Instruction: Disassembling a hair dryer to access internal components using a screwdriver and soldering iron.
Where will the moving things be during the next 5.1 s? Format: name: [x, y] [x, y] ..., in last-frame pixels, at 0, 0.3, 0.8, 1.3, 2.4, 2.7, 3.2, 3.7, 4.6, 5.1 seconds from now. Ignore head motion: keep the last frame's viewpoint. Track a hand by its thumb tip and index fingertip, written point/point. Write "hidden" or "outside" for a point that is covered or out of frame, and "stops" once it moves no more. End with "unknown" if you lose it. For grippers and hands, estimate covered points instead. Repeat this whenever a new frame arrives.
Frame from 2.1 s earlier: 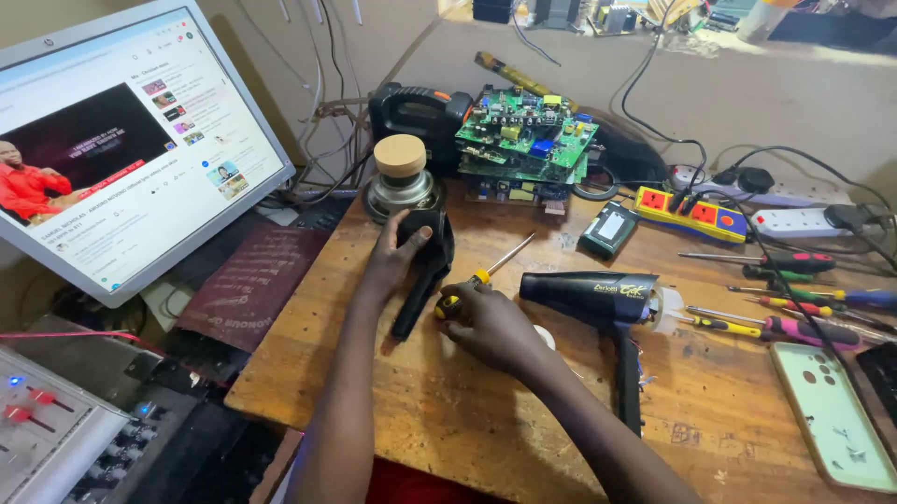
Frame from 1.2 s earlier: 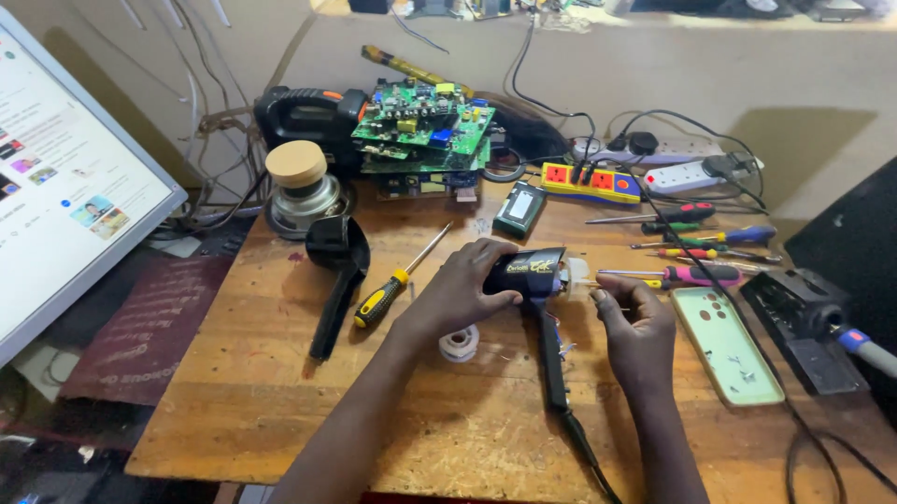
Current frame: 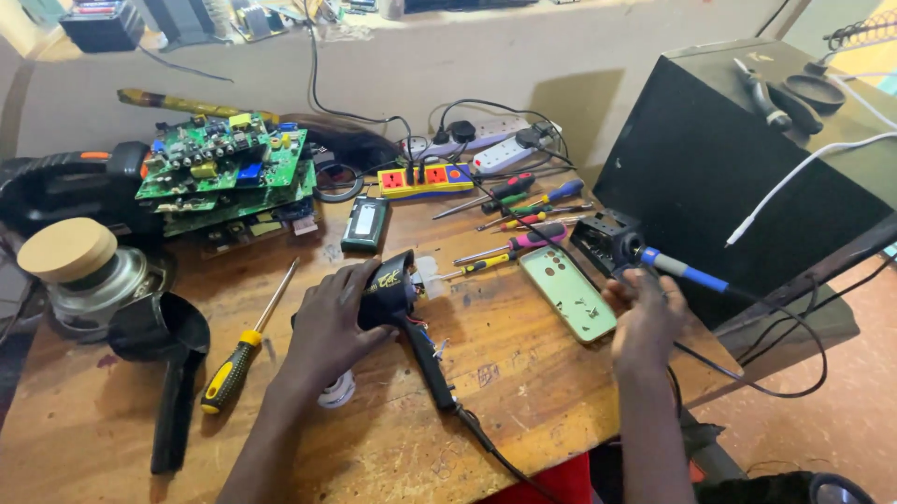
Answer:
blue soldering iron: [671, 266] [670, 262] [683, 270] [715, 289] [436, 332] [448, 332] [447, 358] [440, 362] [432, 372] [433, 371]
left hand: [389, 335]/[378, 255] [392, 336]/[378, 259] [390, 335]/[377, 259] [394, 331]/[378, 259] [389, 375]/[385, 375] [377, 348]/[377, 342] [340, 339]/[341, 330] stops
right hand: [635, 271]/[662, 279] [664, 255]/[663, 257] [682, 261]/[680, 263] [720, 278]/[720, 286] [409, 369]/[419, 338] [438, 352]/[437, 337] [449, 366]/[435, 367] [441, 371]/[426, 374] [432, 385]/[415, 387] [430, 386]/[417, 389]

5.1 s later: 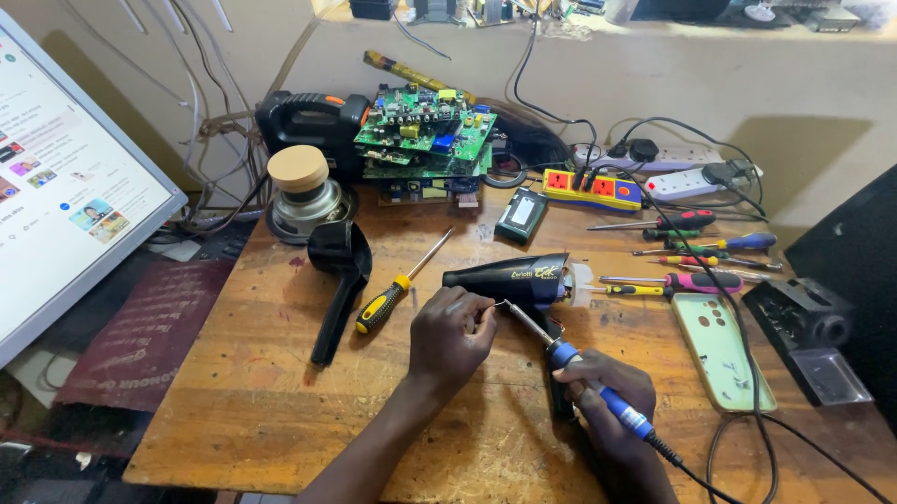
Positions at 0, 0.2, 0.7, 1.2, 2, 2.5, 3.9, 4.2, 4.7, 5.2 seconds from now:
blue soldering iron: [580, 371] [579, 372] [579, 373] [588, 366] outside [883, 369] outside outside outside outside
left hand: [490, 311]/[492, 304] [490, 311]/[492, 304] [490, 312]/[492, 307] [488, 313]/[491, 308] [511, 319]/[516, 263] [527, 320]/[534, 252] [524, 319]/[535, 252] [524, 321]/[534, 252] [646, 372]/[684, 337] [703, 405]/[700, 380]
right hand: [574, 384]/[558, 381] [576, 385]/[558, 383] [575, 384]/[557, 382] [584, 376]/[565, 375] outside outside/[890, 362] [819, 381]/[827, 382] [806, 380]/[812, 383] [786, 369]/[866, 366] [798, 365]/[844, 373]

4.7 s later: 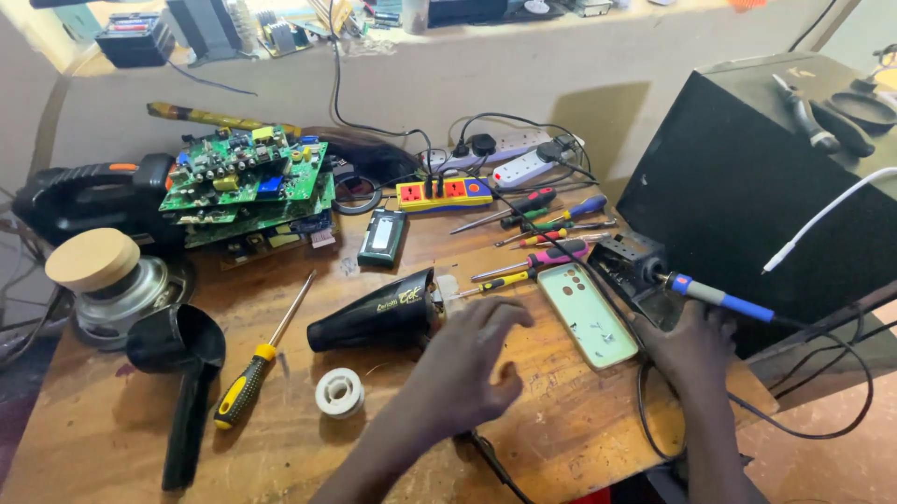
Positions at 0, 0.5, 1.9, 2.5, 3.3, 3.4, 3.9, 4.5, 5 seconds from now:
blue soldering iron: [705, 293] [703, 299] [617, 331] [603, 331] stops
black soldering iron stand: [635, 272] [637, 274] [573, 298] stops
light green phone case: [587, 315] [581, 320] [532, 339] [529, 339] [514, 342] stops
left hand: [509, 371]/[531, 327] [577, 373]/[570, 350] [533, 396]/[527, 371] [438, 296]/[434, 276] [407, 304]/[383, 275] [409, 305]/[384, 278] [425, 330]/[417, 300] [458, 372]/[446, 358] [448, 375]/[441, 367]
right hand: [633, 315]/[687, 291] [636, 311]/[672, 304] [563, 356]/[612, 345] [533, 353]/[556, 328] [455, 371]/[439, 343] [452, 370]/[446, 349] [452, 362]/[451, 373] [466, 372]/[460, 360] [463, 357]/[469, 371]

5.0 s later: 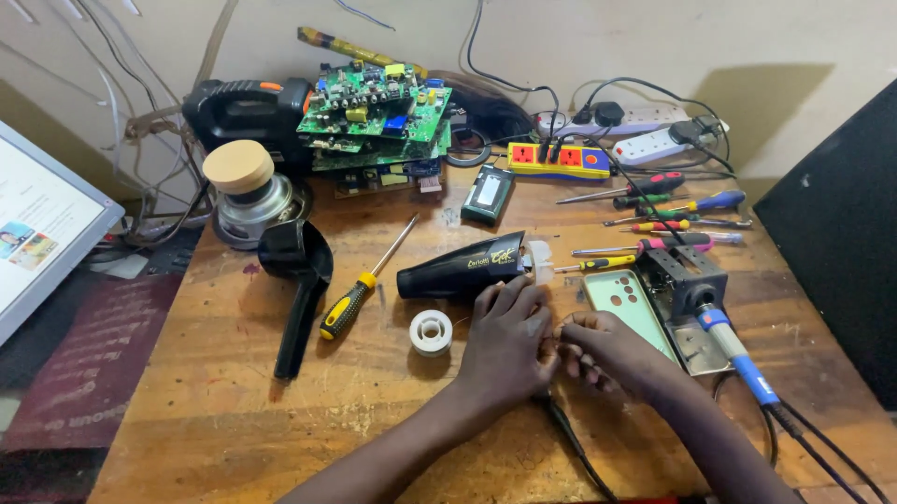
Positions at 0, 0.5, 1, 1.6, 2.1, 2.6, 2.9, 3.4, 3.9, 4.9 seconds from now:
black hair dryer body: [484, 270] [484, 271] [484, 269] [484, 269] [485, 270] [492, 270] [499, 264] [494, 248] [458, 244] [500, 241]
left hand: [546, 344]/[540, 335] [544, 344]/[538, 340] [548, 346]/[538, 343] [548, 341]/[541, 339] [560, 343]/[547, 325] [496, 299]/[497, 216] [497, 307]/[491, 206] [508, 291]/[478, 197] [443, 284]/[425, 195] [493, 301]/[483, 315]
right hand: [555, 331]/[557, 346] [568, 348]/[569, 342] [564, 340]/[562, 354] [561, 345]/[561, 337] [560, 350]/[551, 344] [546, 345]/[544, 348] [558, 333]/[552, 335] [551, 316]/[544, 314] [508, 298]/[507, 300] [498, 302]/[500, 300]

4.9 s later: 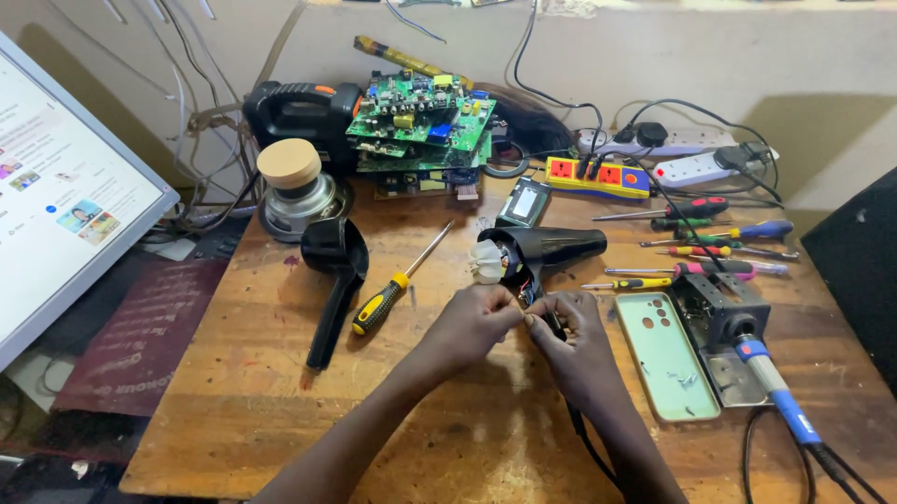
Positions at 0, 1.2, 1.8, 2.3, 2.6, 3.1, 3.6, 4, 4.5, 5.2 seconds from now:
left hand: [525, 311]/[513, 325] [512, 319]/[511, 296] [524, 309]/[518, 314] [522, 310]/[514, 308] [515, 306]/[518, 313] [520, 313]/[518, 303] [526, 314]/[515, 316] [521, 310]/[509, 309] [511, 321]/[516, 298] [524, 326]/[513, 296]

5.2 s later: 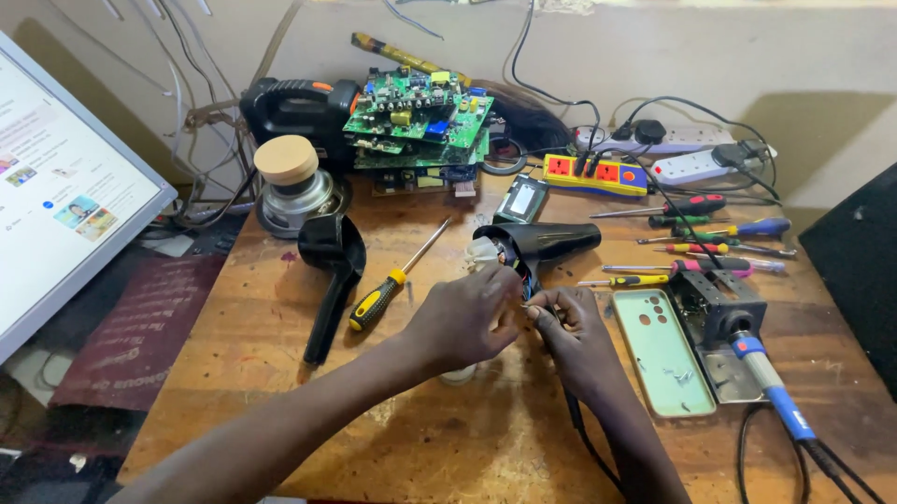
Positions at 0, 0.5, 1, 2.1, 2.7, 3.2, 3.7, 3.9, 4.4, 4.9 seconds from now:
left hand: [523, 324]/[512, 293] [529, 292]/[521, 319] [519, 326]/[516, 317] [514, 334]/[512, 341] [514, 327]/[509, 324] [512, 328]/[512, 330] [517, 329]/[508, 325] [508, 328]/[509, 341] [523, 328]/[516, 326] [519, 335]/[514, 317]
right hand: [536, 304]/[533, 306] [538, 305]/[535, 305] [541, 305]/[538, 303] [522, 341]/[520, 334] [525, 333]/[521, 333] [523, 335]/[521, 332] [529, 333]/[524, 333] [525, 336]/[520, 337] [531, 333]/[526, 331] [529, 329]/[523, 328]

